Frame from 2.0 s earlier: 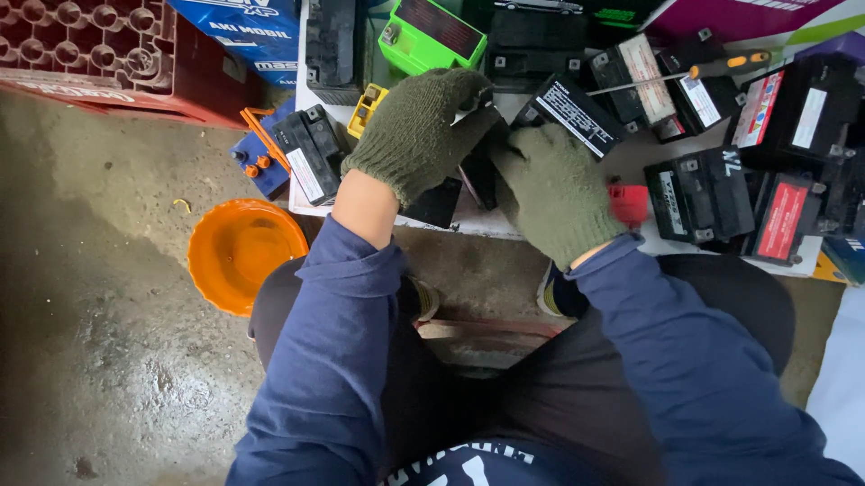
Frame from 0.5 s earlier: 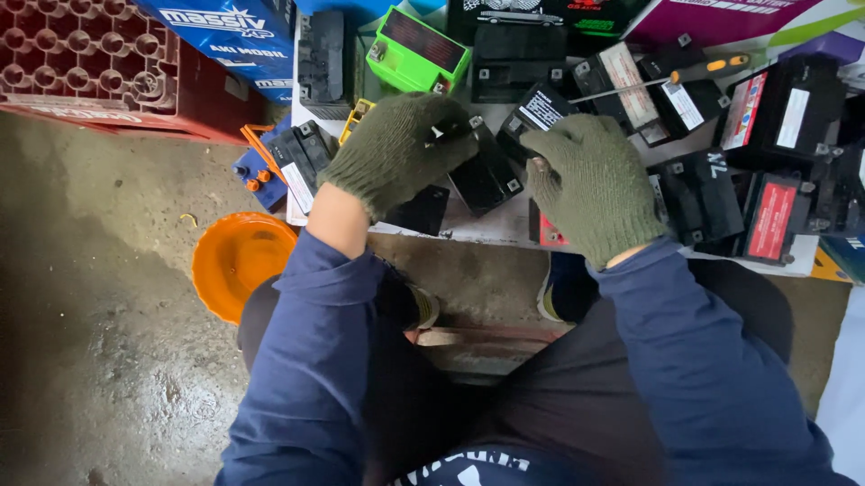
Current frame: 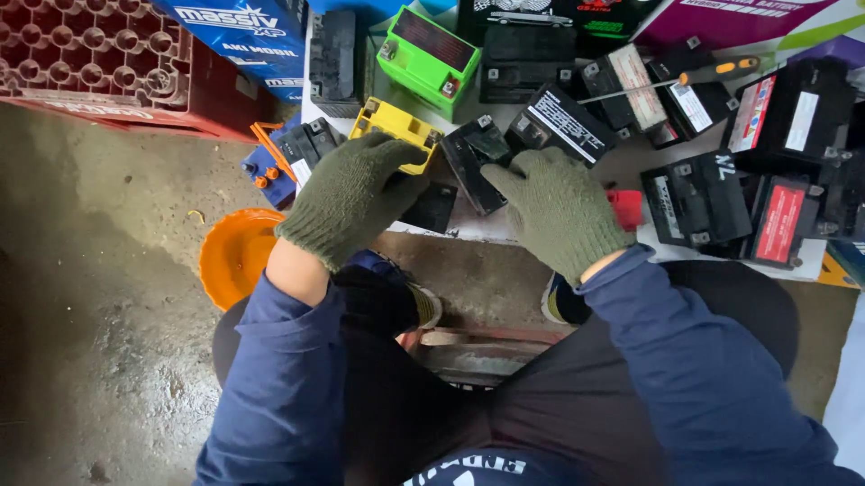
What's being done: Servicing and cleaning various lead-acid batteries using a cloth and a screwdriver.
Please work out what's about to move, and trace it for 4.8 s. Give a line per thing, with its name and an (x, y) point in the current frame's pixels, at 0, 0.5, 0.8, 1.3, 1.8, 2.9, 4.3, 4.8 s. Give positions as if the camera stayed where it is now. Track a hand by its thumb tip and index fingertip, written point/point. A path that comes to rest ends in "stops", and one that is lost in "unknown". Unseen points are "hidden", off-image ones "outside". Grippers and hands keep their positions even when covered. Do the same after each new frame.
left hand: (426, 180)/(423, 154) (444, 170)/(441, 143) (457, 164)/(458, 142) (473, 148)/(476, 132) (474, 138)/(469, 129) (471, 133)/(463, 128) stops
right hand: (502, 196)/(495, 168) (498, 200)/(492, 160) (497, 198)/(495, 159) (496, 203)/(495, 166) (502, 211)/(491, 170) (516, 204)/(499, 169) (503, 184)/(492, 161) (502, 178)/(489, 163)

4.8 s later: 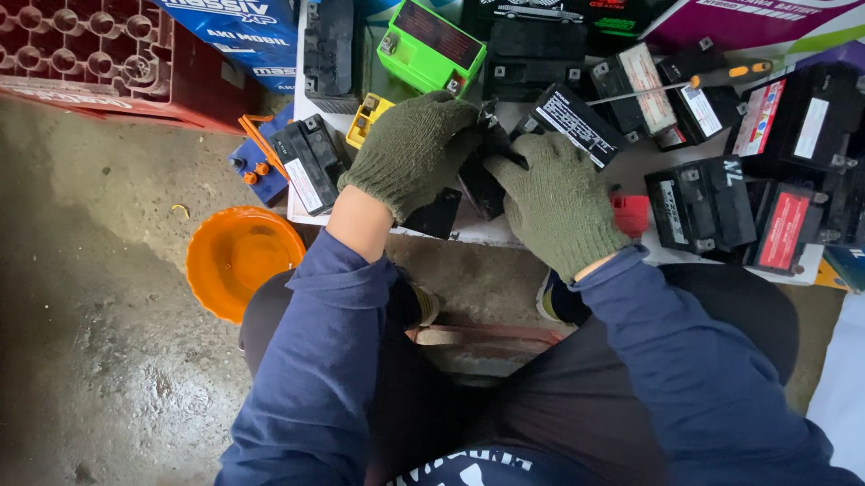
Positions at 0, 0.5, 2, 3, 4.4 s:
right hand: (507, 183)/(494, 167) (519, 191)/(499, 165) (567, 142)/(566, 140) (496, 158)/(500, 148) (519, 170)/(512, 140)

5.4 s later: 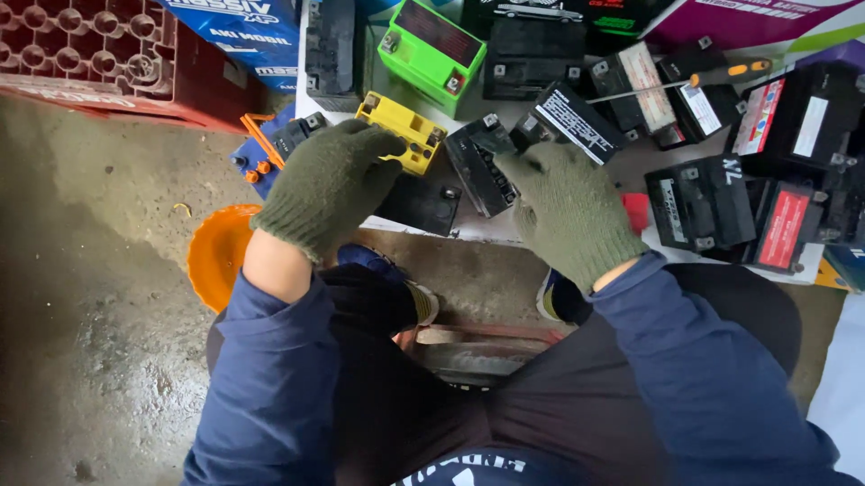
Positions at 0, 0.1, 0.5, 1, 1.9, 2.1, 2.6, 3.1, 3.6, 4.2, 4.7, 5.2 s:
left hand: (399, 163)/(399, 145) (405, 162)/(403, 143) (434, 158)/(434, 136) (457, 146)/(459, 129) (453, 134)/(461, 125) (456, 141)/(460, 131) (493, 169)/(503, 125) (486, 103)/(480, 95) (492, 106)/(468, 112) (481, 178)/(504, 153) (489, 184)/(489, 173) (486, 167)/(491, 156)
right hand: (520, 201)/(496, 163) (517, 197)/(490, 154) (510, 188)/(485, 137) (512, 198)/(486, 150) (521, 185)/(485, 157) (523, 192)/(485, 156) (537, 191)/(514, 150) (547, 188)/(519, 147) (525, 192)/(490, 151) (555, 202)/(523, 155) (520, 227)/(525, 211) (523, 186)/(520, 161)

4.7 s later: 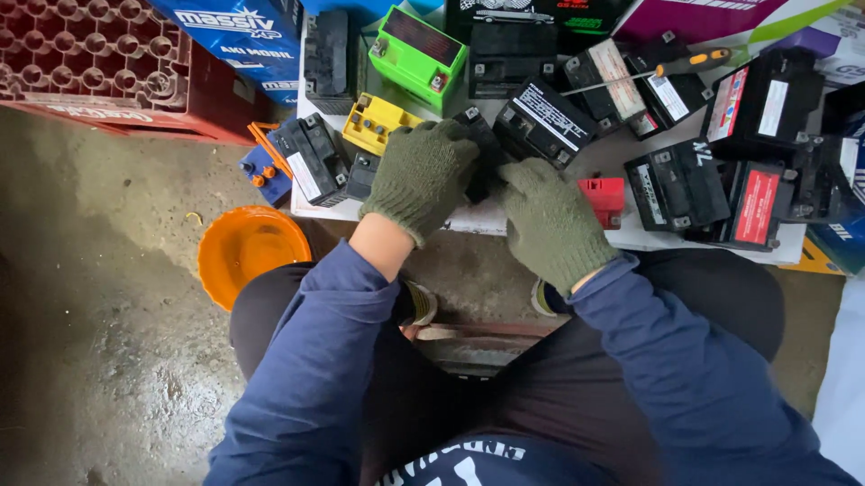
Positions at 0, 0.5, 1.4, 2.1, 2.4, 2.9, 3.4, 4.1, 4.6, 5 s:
small black battery: (477, 154) (478, 158) (475, 154) (465, 176) (451, 134) hidden hidden (465, 131) (463, 131) hidden
white checkered cloth: hidden hidden hidden (458, 130) (466, 147) (457, 131) (460, 132) (470, 160) (467, 158) (460, 129)
left hand: (470, 172)/(471, 163) (466, 156)/(471, 146) (481, 171)/(466, 102) (429, 146)/(424, 111) (425, 139)/(422, 112) (423, 139)/(434, 137) (435, 134)/(438, 131) (451, 119)/(438, 117) (445, 124)/(435, 125) (438, 132)/(440, 130)
right hand: (502, 212)/(506, 197) (499, 171)/(496, 149) unknown

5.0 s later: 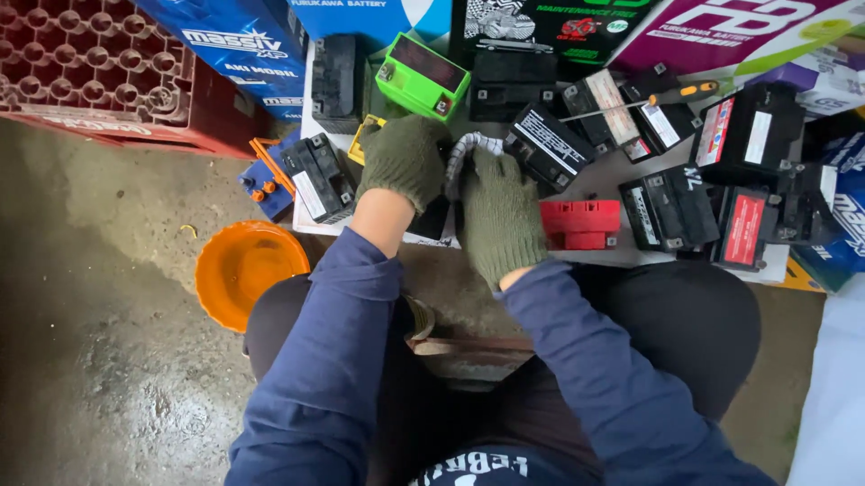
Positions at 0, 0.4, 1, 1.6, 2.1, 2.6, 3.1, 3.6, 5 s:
white checkered cloth: (469, 153) (471, 152) (469, 149) (519, 207) (619, 156) (576, 169) (564, 169) (591, 60) hidden
left hand: (447, 155)/(448, 152) (448, 150)/(448, 150) (442, 148)/(443, 146) (465, 169)/(466, 141) (469, 186)/(472, 137) (472, 182)/(470, 125) (467, 159)/(467, 124) (474, 148)/(465, 129) (504, 205)/(507, 170)
right hand: (459, 207)/(463, 170) (467, 208)/(468, 173) (475, 217)/(472, 183) (523, 217)/(498, 204) (537, 212)/(519, 195) (545, 261)/(535, 243) (553, 270)/(548, 248) (561, 255)/(564, 231) (605, 176)/(622, 146)

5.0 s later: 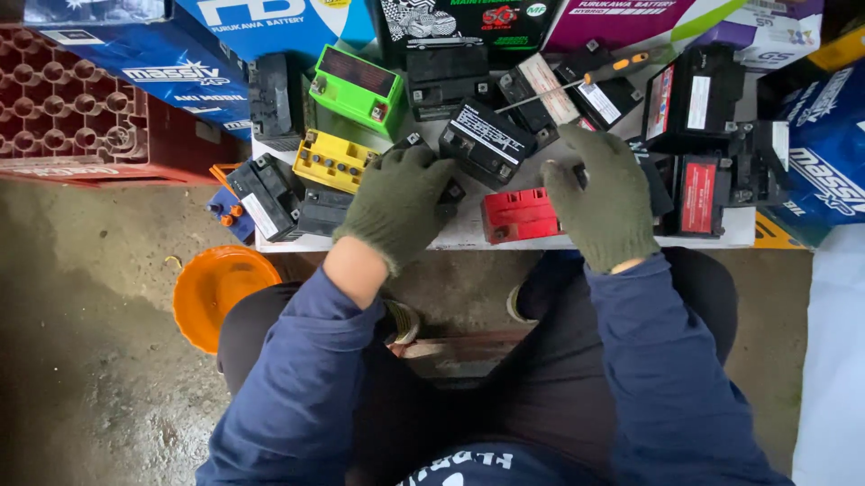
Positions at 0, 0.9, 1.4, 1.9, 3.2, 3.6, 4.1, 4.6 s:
small black battery: (432, 175) (420, 174) (414, 169) (421, 174) (418, 179) (422, 178) (405, 178) (427, 177)
left hand: (453, 203)/(452, 168) (408, 206)/(420, 200) (420, 214)/(432, 189) (433, 219)/(432, 194) (410, 162)/(410, 138) (408, 152)/(409, 134) (396, 153)/(404, 139) (418, 168)/(407, 138)
right hand: (549, 162)/(560, 130) (459, 223)/(450, 189) (459, 237)/(451, 208) (466, 234)/(454, 214) (456, 224)/(440, 197) (435, 164)/(430, 144) (405, 121)/(388, 85) (452, 207)/(459, 174)

